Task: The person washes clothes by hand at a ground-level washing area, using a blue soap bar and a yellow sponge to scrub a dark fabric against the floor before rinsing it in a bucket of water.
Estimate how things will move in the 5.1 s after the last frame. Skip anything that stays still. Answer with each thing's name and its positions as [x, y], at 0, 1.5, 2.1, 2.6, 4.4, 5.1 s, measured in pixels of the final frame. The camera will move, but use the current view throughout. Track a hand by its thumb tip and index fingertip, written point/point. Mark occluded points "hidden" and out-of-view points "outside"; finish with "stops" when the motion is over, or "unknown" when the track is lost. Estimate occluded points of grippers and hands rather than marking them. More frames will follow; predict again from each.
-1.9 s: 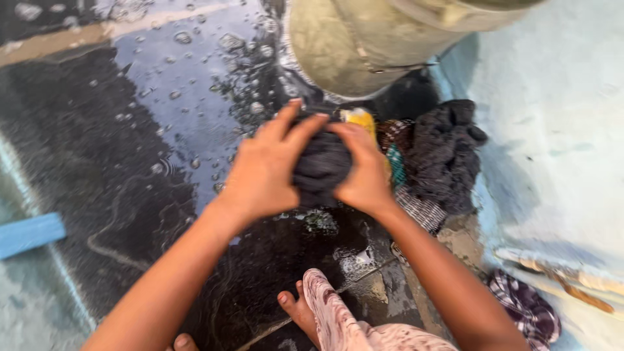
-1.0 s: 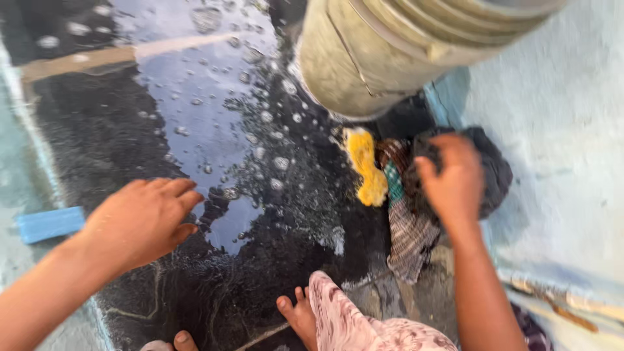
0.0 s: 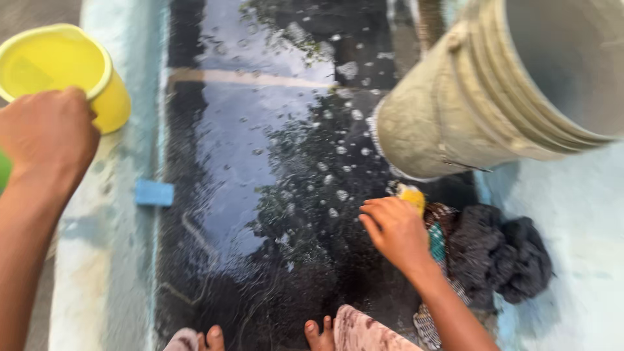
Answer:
grey-beige plastic bucket: [507, 88] [448, 96] [465, 97] [479, 122] [460, 162] [460, 162]
striped woven cloth with teal band: [436, 268] [436, 268] [436, 268] [436, 268] [415, 287] [527, 350]
left hand: [91, 116]/[81, 120] [42, 113]/[33, 111] [36, 94]/[12, 79] [201, 64]/[186, 61] [500, 135]/[488, 119] [528, 159]/[524, 146]
right hand: [362, 218]/[366, 211] [483, 89]/[498, 85] [491, 87]/[527, 112] [454, 147]/[488, 187] [409, 301]/[430, 319] outside

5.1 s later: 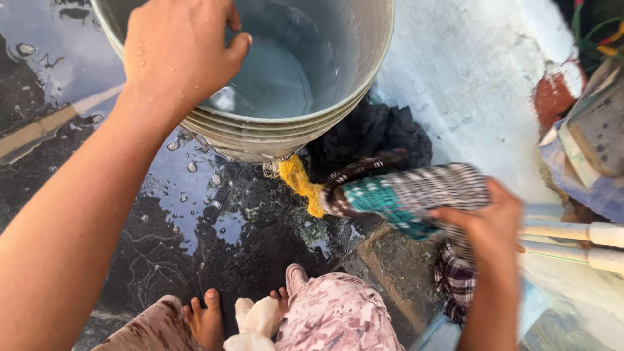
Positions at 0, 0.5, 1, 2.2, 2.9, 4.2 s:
striped woven cloth with teal band: [414, 195] [361, 128] [264, 7] [280, 121] [279, 114] [292, 91]
left hand: [242, 41]/[227, 32] [209, 25]/[199, 19] [86, 13]/outside [243, 113]/[254, 78] [239, 85]/[242, 82] [240, 68]/[256, 45]

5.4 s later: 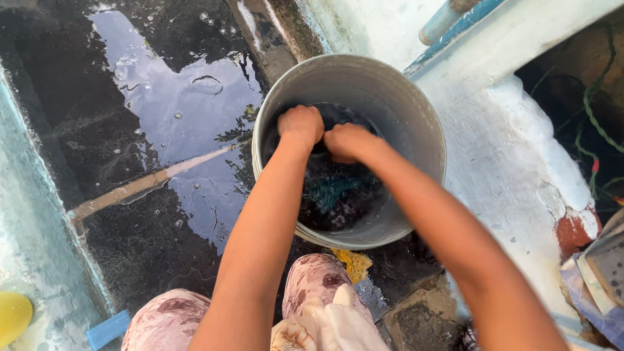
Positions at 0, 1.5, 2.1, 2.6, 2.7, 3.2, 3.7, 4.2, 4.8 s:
striped woven cloth with teal band: [333, 180] [344, 145] [371, 125] [331, 165] [331, 168] [333, 161] [323, 177] [327, 156] [442, 140]
left hand: [310, 122]/[309, 122] [315, 91]/[296, 91] [317, 35]/[294, 80] [336, 138]/[331, 133] [329, 139]/[315, 129] [317, 139]/[307, 134] [299, 135]/[284, 138] [284, 141]/[283, 124] [284, 146]/[289, 126]
right hand: [340, 153]/[331, 149] [394, 162]/[413, 125] [437, 96]/[434, 82] [355, 132]/[335, 127] [348, 143]/[333, 132] [334, 159]/[346, 143] [303, 160]/[308, 155] [348, 138]/[335, 124] outside

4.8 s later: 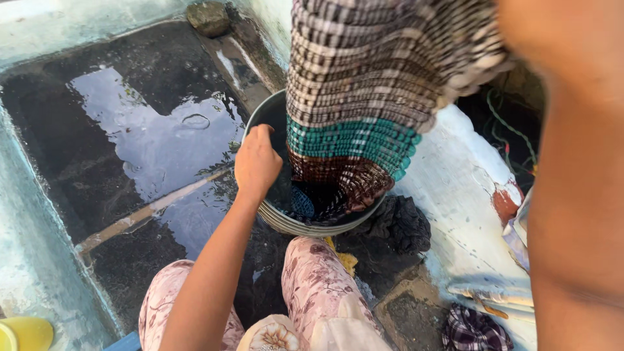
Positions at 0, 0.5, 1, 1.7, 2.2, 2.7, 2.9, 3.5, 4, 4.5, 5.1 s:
striped woven cloth with teal band: [361, 98] [304, 173] [307, 192] [317, 180] [307, 113] [349, 74] [300, 125] [312, 171] [289, 159] outside outside
left hand: [266, 147]/[268, 131] [264, 147]/[265, 130] [263, 149]/[263, 133] [264, 147]/[263, 132] [255, 142]/[254, 122] [254, 146]/[252, 126] [253, 145]/[251, 130] [242, 138]/[240, 121] [244, 135]/[243, 119] [200, 68]/[200, 47] outside
right hand: [468, 25]/outside [322, 178]/[311, 156] [304, 166]/[305, 162] [293, 192]/[283, 181] [349, 89]/[314, 81] [408, 42]/[388, 2] [333, 113]/[313, 92] [285, 185]/[285, 178] [283, 161]/[275, 155] outside outside

